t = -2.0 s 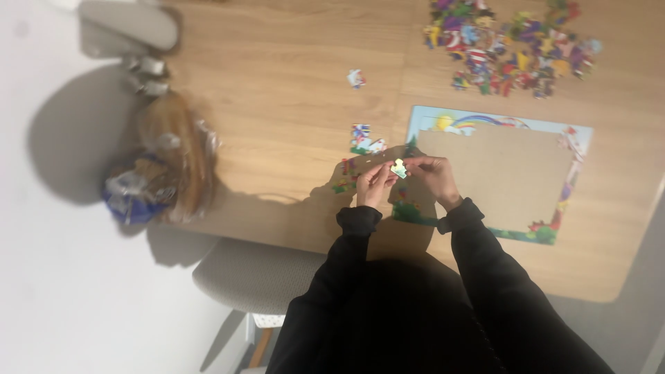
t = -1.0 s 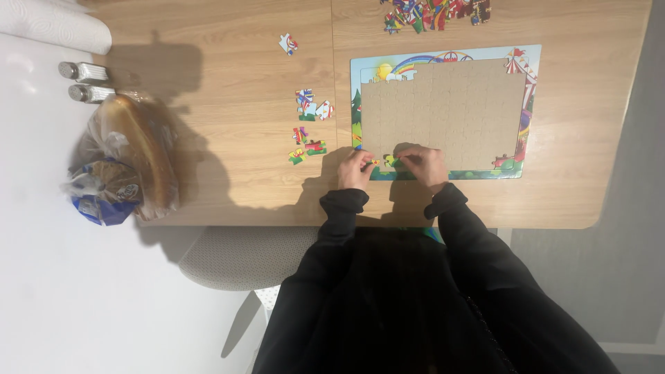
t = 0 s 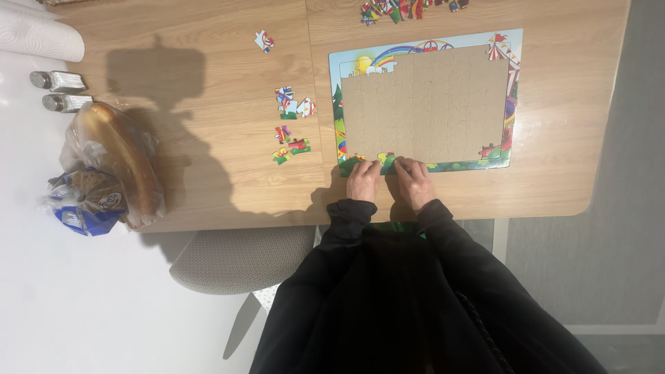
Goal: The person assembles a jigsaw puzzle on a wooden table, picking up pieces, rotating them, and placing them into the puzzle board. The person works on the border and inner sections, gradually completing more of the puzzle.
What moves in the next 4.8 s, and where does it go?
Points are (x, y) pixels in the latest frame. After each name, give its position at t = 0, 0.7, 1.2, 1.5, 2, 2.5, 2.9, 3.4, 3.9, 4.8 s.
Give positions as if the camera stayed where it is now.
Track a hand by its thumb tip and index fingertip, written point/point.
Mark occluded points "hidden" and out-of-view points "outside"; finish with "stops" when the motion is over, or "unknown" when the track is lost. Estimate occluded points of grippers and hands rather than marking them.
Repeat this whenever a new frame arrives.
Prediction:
green and pale yellow puzzle piece: (387, 162) (401, 160) (402, 160) (400, 161) (399, 158) stops
green puzzle piece with yellow flowers: (281, 156) (281, 156) (281, 156) (281, 156) (281, 156) (281, 156) (281, 156) (281, 156) (272, 153) (414, 148)
left hand: (377, 169)/(379, 164) (396, 165)/(395, 162) (397, 164)/(398, 159) (396, 162)/(398, 149) (397, 159)/(397, 148) (394, 166)/(400, 156) (383, 166)/(387, 155) (282, 167)/(276, 156) (267, 162)/(250, 153) (387, 158)/(385, 148)
right hand: (401, 170)/(396, 164) (414, 170)/(411, 163) (417, 165)/(412, 160) (419, 157)/(410, 150) (409, 154)/(408, 146) (410, 169)/(403, 157) (390, 169)/(386, 155) (293, 160)/(284, 151) (279, 155)/(273, 137) (417, 150)/(417, 141)

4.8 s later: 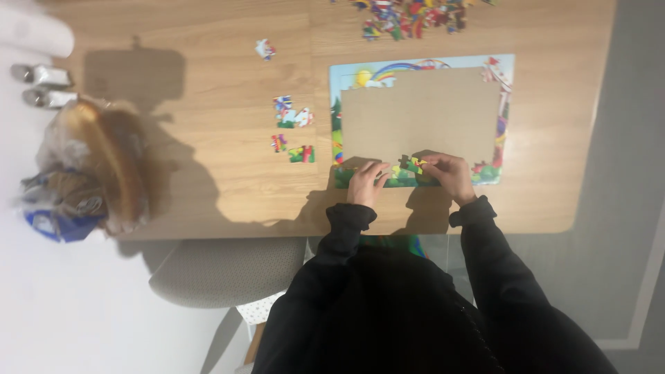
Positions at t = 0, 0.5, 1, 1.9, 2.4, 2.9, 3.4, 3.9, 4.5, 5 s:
green puzzle piece with yellow flowers: (415, 165) (413, 172) (409, 170) (416, 173) (416, 175) (417, 170) (414, 169) (413, 180) stops
red and green puzzle piece: (308, 154) (308, 154) (308, 154) (308, 154) (308, 154) (308, 154) (308, 154) (308, 154) (317, 161) (413, 173)
left hand: (389, 174)/(388, 164) (397, 190)/(403, 178) (396, 191)/(406, 177) (410, 198)/(415, 179) (409, 192)/(416, 179) (416, 189)/(417, 175) (411, 191)/(414, 176) (328, 175)/(324, 163) (300, 172)/(289, 165) (389, 170)/(391, 162)
right hand: (419, 167)/(419, 159) (423, 171)/(423, 164) (425, 169)/(424, 166) (415, 200)/(417, 183) (415, 199)/(417, 183) (417, 192)/(418, 177) (411, 198)/(412, 181) (337, 174)/(333, 168) (310, 170)/(309, 158) (421, 173)/(426, 168)

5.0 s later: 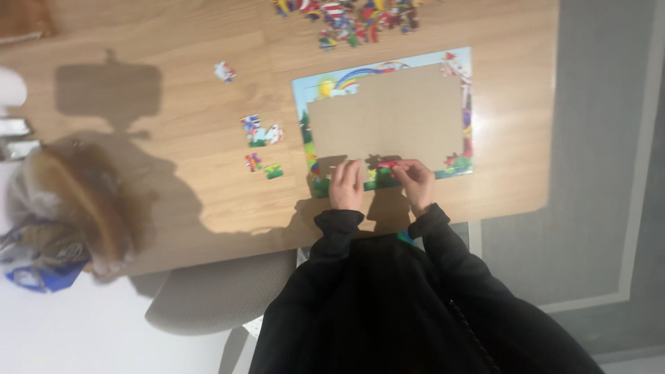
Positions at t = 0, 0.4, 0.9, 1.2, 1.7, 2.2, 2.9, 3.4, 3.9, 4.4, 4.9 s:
red and green puzzle piece: (388, 167) (453, 164) (451, 166) (444, 168) (441, 170) stops
green bush puzzle piece: (273, 171) (273, 171) (273, 171) (273, 171) (273, 171) (273, 171) (273, 171) (261, 180) (339, 149) (378, 166) (422, 169)
left hand: (360, 170)/(360, 162) (453, 179)/(458, 168) (454, 182)/(463, 167) (446, 182)/(452, 170) (442, 190)/(451, 172) (446, 195)/(455, 173) (305, 189)/(302, 175) (251, 192)/(243, 184) (287, 175)/(282, 169) (321, 175)/(321, 169) (356, 182)/(358, 174)
right hand: (393, 168)/(397, 163) (459, 166)/(464, 163) (463, 171)/(465, 167) (463, 177)/(463, 170) (467, 182)/(465, 169) (460, 185)/(461, 170) (329, 178)/(319, 171) (263, 187)/(259, 172) (339, 152)/(340, 147) (380, 165)/(380, 162) (430, 168)/(431, 164)

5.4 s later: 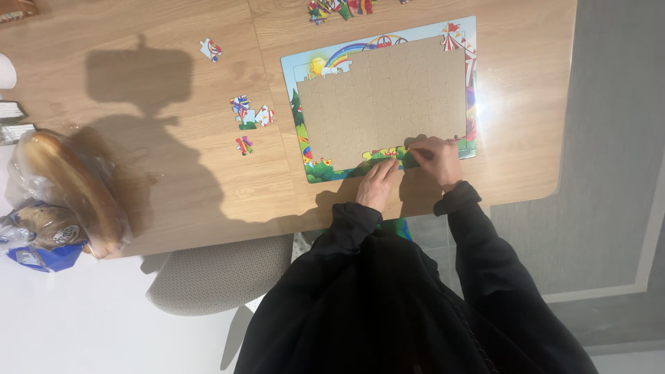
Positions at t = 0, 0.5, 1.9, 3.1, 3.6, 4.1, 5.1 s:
green bush puzzle piece: (406, 155) (403, 155) (406, 148) (356, 158) (356, 158) hidden hidden
pale blue puzzle piece with tent edge and bunting: (264, 115) (264, 115) (264, 115) (260, 115) (312, 102) (369, 87) (372, 60)
left hand: (392, 175)/(396, 162) (393, 174)/(398, 160) (391, 180)/(399, 160) (242, 154)/(232, 144) (246, 139)/(230, 129) (332, 104)/(331, 87) (363, 91)/(363, 62)
right hand: (411, 150)/(409, 146) (410, 157)/(405, 150) (398, 178)/(399, 158) (256, 134)/(246, 123) (251, 133)/(243, 125) (363, 86)/(368, 85) (375, 48)/(378, 52)

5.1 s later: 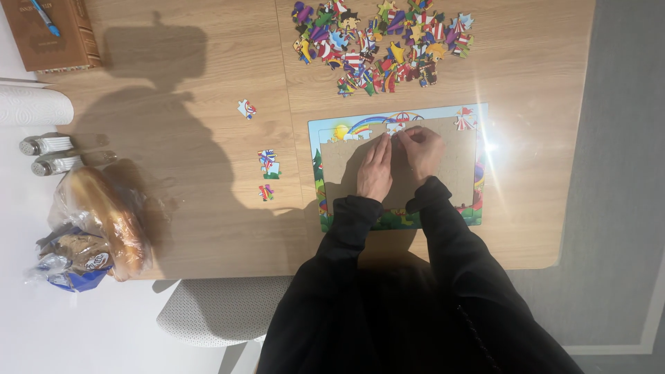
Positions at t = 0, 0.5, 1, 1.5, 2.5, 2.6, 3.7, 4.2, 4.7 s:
pale blue puzzle piece with tent edge and bunting: (395, 128) (394, 127) (393, 127) (451, 131) (457, 125) (456, 126) hidden (442, 125) (442, 125)
left hand: (386, 164)/(389, 142) (389, 162)/(390, 140) (389, 166)/(391, 139) (421, 162)/(425, 139) (450, 152)/(462, 128) (450, 152)/(461, 129) (441, 157)/(453, 130) (284, 198)/(273, 190) (242, 187)/(235, 181)
right hand: (401, 131)/(404, 134) (402, 133)/(405, 131) (400, 133)/(404, 131) (463, 134)/(467, 132) (482, 134)/(482, 127) (481, 136)/(478, 127) (460, 125)/(459, 117) (280, 186)/(274, 180) (252, 185)/(256, 177)

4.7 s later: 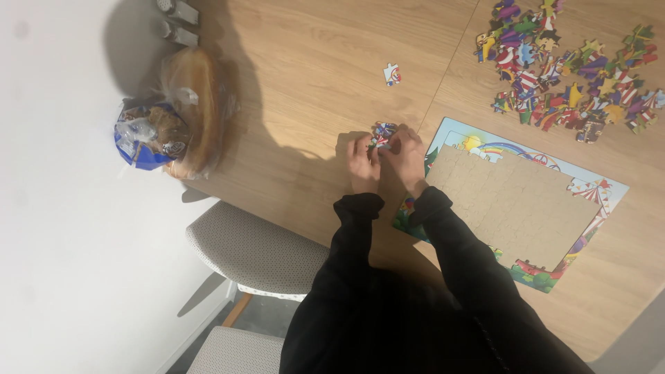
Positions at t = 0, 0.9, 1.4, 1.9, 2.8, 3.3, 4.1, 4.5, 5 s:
light blue puzzle piece with red and white stripes: (383, 142) (525, 187) (554, 205) (560, 190) (562, 211) (590, 213) (585, 206) (581, 209) hidden
left hand: (374, 147)/(371, 137) (557, 195)/(554, 182) (592, 224)/(585, 216) (582, 208)/(583, 201) (606, 218)/(602, 211) (641, 215)/(652, 205) (587, 223)/(634, 210) (581, 223)/(626, 208) (608, 220)/(647, 211)
right hand: (382, 149)/(392, 144) (560, 201)/(562, 198) (607, 223)/(605, 222) (620, 200)/(618, 206) (610, 222)/(610, 223) (653, 225)/(655, 227) (639, 226)/(651, 217) (638, 232)/(646, 220) (641, 237)/(653, 218)

